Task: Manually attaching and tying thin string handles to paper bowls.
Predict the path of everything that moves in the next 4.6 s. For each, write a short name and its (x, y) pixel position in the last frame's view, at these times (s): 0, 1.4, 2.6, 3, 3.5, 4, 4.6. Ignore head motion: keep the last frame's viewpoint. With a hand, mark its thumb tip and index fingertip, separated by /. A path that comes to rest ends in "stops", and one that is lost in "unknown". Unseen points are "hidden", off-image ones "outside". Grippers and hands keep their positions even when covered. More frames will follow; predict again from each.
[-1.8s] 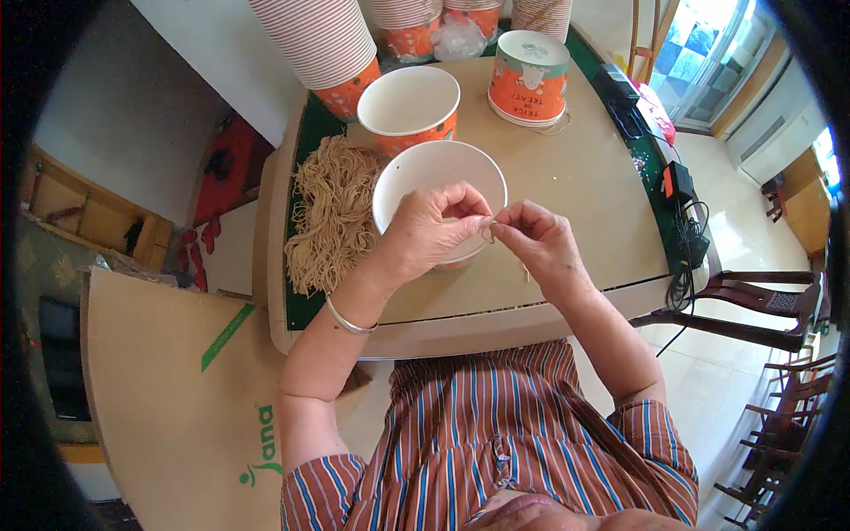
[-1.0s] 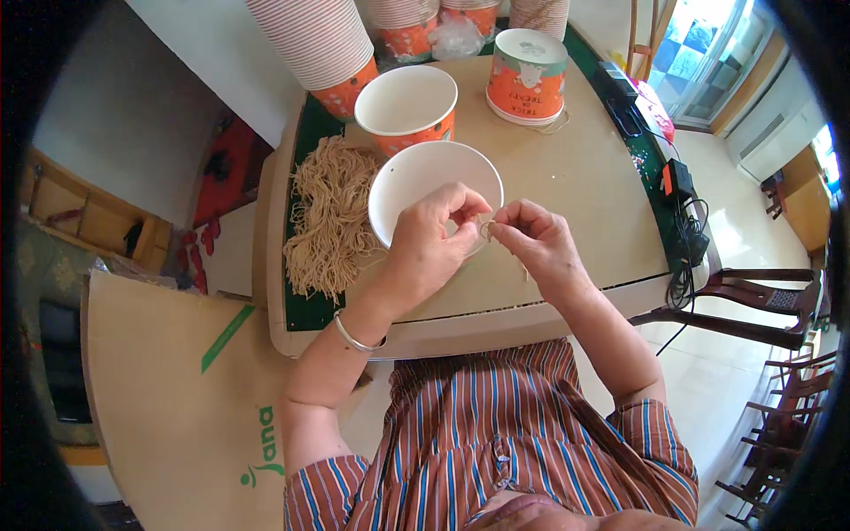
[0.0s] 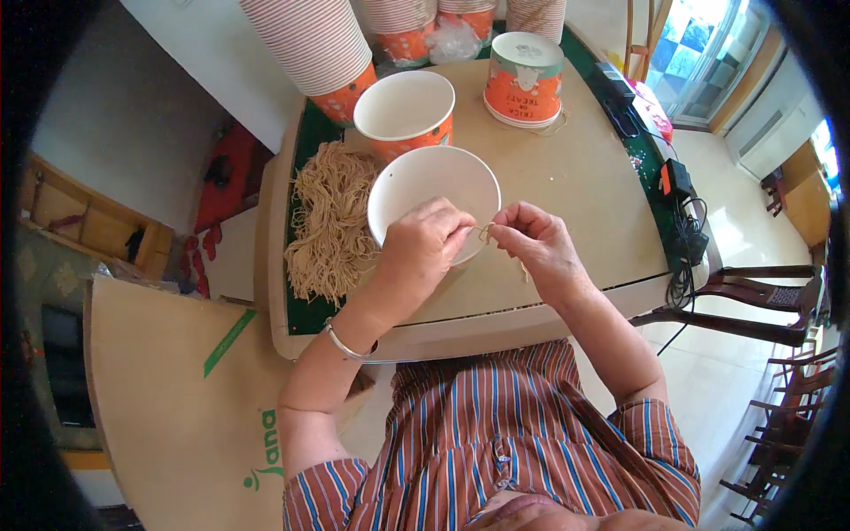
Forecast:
left hand: (461, 232)/(466, 223) (477, 236)/(473, 232) (470, 226)/(474, 232) (467, 236)/(472, 223) (470, 231)/(471, 224) (482, 233)/(481, 221) (483, 231)/(478, 224)

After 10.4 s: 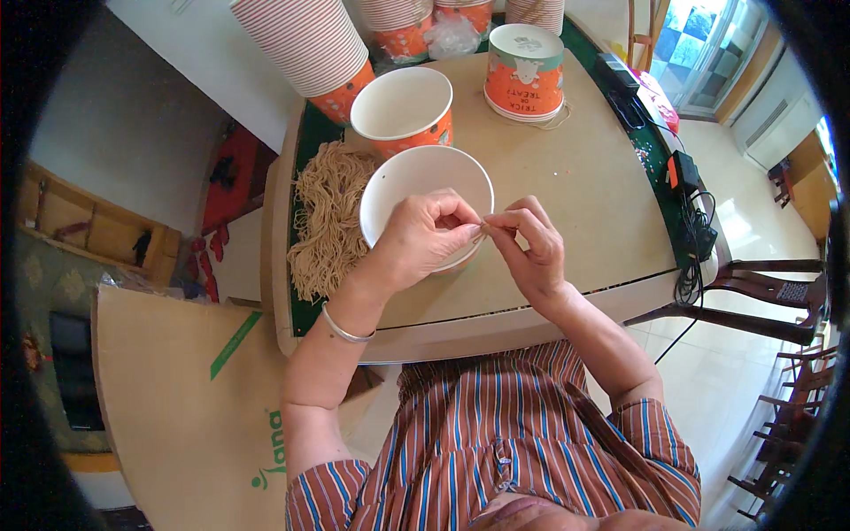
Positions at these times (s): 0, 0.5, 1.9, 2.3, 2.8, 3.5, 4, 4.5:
left hand: (476, 229)/(475, 231) (471, 225)/(470, 224) (462, 207)/(466, 205) (471, 219)/(479, 213) (470, 218)/(473, 217) (468, 210)/(468, 203) (467, 212)/(476, 195) (449, 209)/(456, 199)

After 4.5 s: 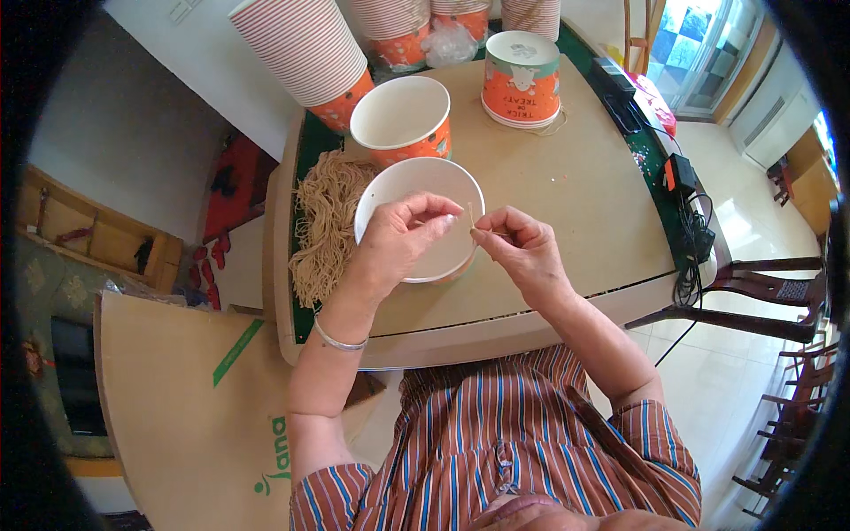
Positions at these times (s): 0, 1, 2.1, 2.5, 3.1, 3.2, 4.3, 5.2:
thin tan string: (471, 223) (487, 233) (491, 234) (487, 235) (482, 239) (482, 240) (481, 244) (485, 234)
left hand: (447, 217)/(454, 207) (483, 229)/(488, 224) (481, 232)/(483, 229) (482, 248)/(477, 243) (473, 249)/(470, 246) (471, 249)/(467, 248) (462, 249)/(456, 247) (480, 240)/(472, 240)
right hand: (475, 233)/(477, 235) (486, 219)/(492, 209) (486, 244)/(492, 235) (483, 241)/(491, 237) (483, 240)/(486, 239) (483, 240)/(486, 239) (487, 240)/(493, 239) (492, 228)/(498, 234)

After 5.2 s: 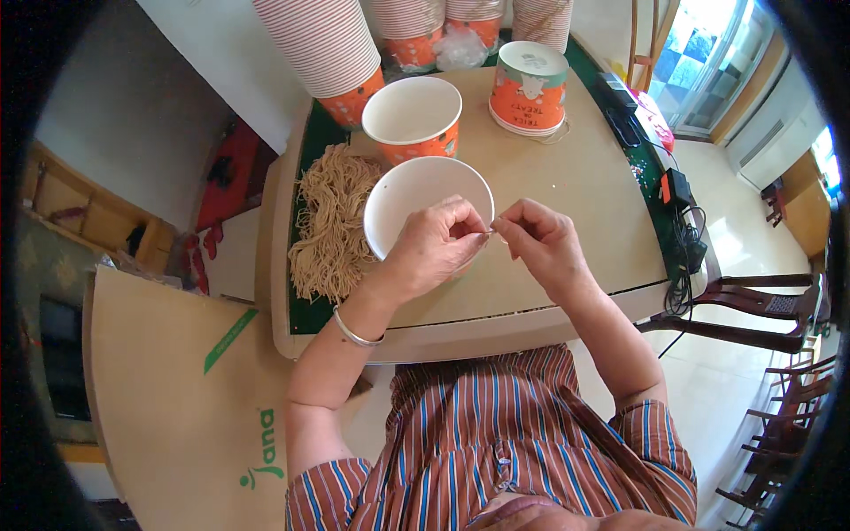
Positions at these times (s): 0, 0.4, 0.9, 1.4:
left hand: (485, 238)/(476, 238) (484, 238)/(477, 233) (492, 234)/(498, 229) (498, 241)/(499, 231)
right hand: (497, 227)/(502, 233) (500, 225)/(508, 230) (497, 221)/(501, 218) (507, 212)/(500, 194)

